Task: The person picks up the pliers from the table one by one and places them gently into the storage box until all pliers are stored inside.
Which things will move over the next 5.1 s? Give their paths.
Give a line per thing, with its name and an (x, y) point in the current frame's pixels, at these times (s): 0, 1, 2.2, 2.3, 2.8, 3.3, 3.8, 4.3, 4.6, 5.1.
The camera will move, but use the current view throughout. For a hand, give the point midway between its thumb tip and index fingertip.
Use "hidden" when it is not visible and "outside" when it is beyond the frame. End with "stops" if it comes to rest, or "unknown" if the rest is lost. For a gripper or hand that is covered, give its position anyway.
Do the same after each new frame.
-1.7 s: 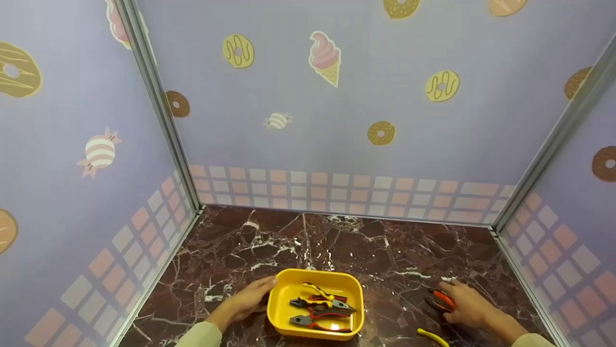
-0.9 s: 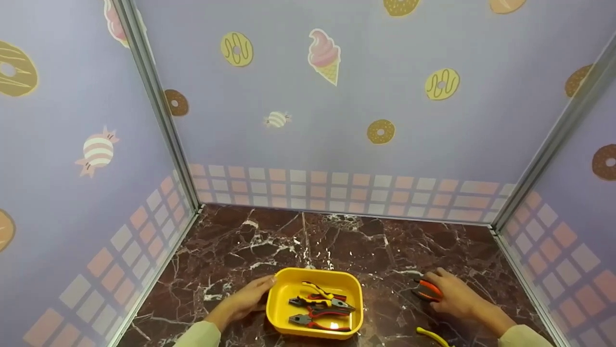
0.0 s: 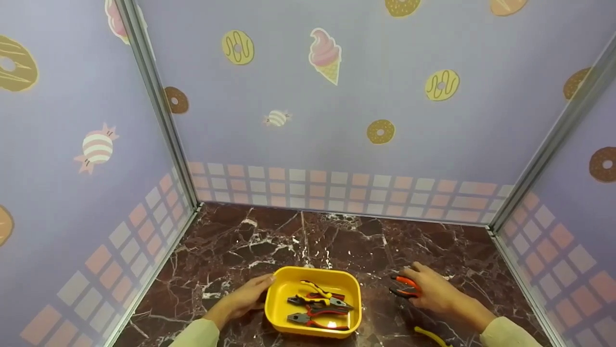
orange and black pliers: (411, 287) (391, 289) (376, 292) (375, 292) (374, 290) (371, 287) (362, 286) (352, 287) (347, 287) (337, 287)
right hand: (400, 285) (380, 286) (368, 290) (368, 290) (364, 288) (363, 286) (353, 284) (341, 282) (337, 283) (328, 285)

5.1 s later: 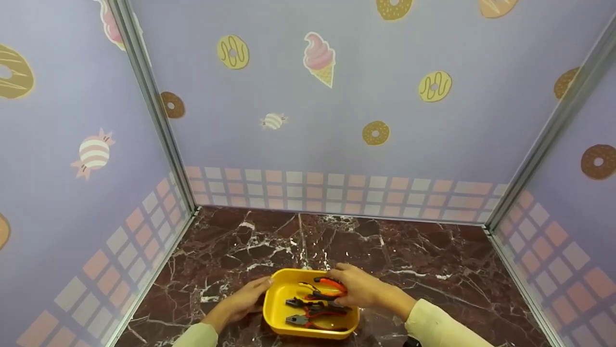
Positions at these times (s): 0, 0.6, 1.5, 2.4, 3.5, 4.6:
orange and black pliers: (335, 288) (325, 291) (316, 295) (315, 305) (316, 315) (316, 315)
right hand: (325, 286) (316, 289) (305, 294) (306, 304) (315, 300) (352, 292)

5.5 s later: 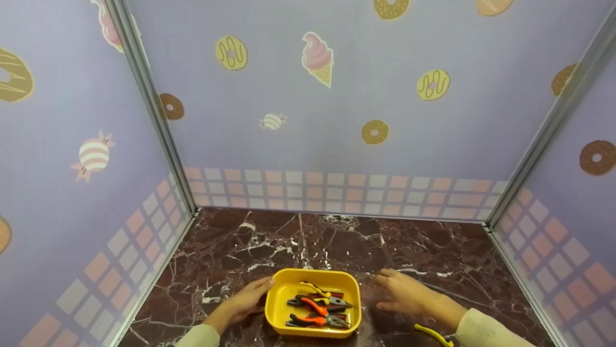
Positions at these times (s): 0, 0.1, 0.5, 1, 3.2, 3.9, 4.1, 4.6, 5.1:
yellow and black pliers: (436, 336) (436, 336) (436, 336) (436, 336) (425, 333) (423, 334) (422, 336) (415, 330) (404, 319)
right hand: (371, 292) (372, 292) (379, 296) (393, 303) (418, 330) (414, 335) (412, 334) (402, 328) (394, 318)

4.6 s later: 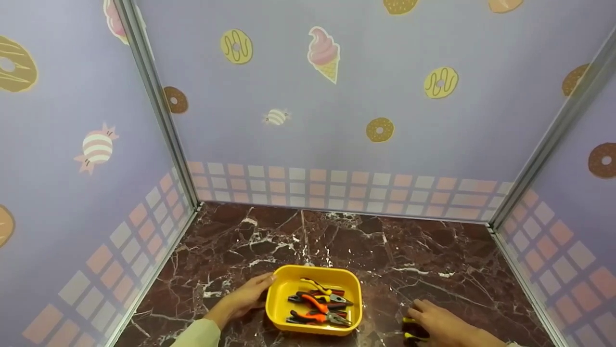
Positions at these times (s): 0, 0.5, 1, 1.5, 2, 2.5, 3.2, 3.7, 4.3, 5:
yellow and black pliers: (417, 330) (405, 319) (397, 309) (388, 296) (374, 289) (363, 284) (347, 282) (337, 283) (319, 287) (308, 296)
right hand: (403, 327) (395, 317) (386, 307) (377, 294) (363, 285) (348, 280) (336, 279) (324, 281) (308, 285) (300, 293)

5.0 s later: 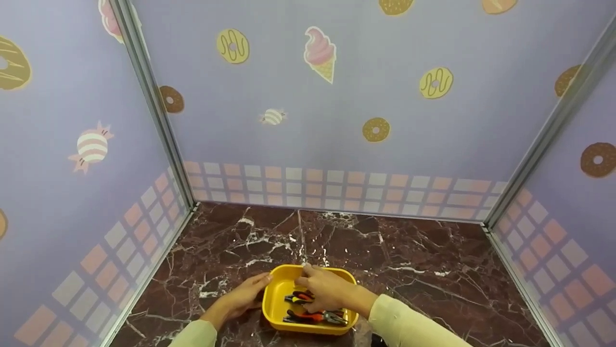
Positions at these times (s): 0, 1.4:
yellow and black pliers: (305, 295) (315, 303)
right hand: (297, 293) (309, 297)

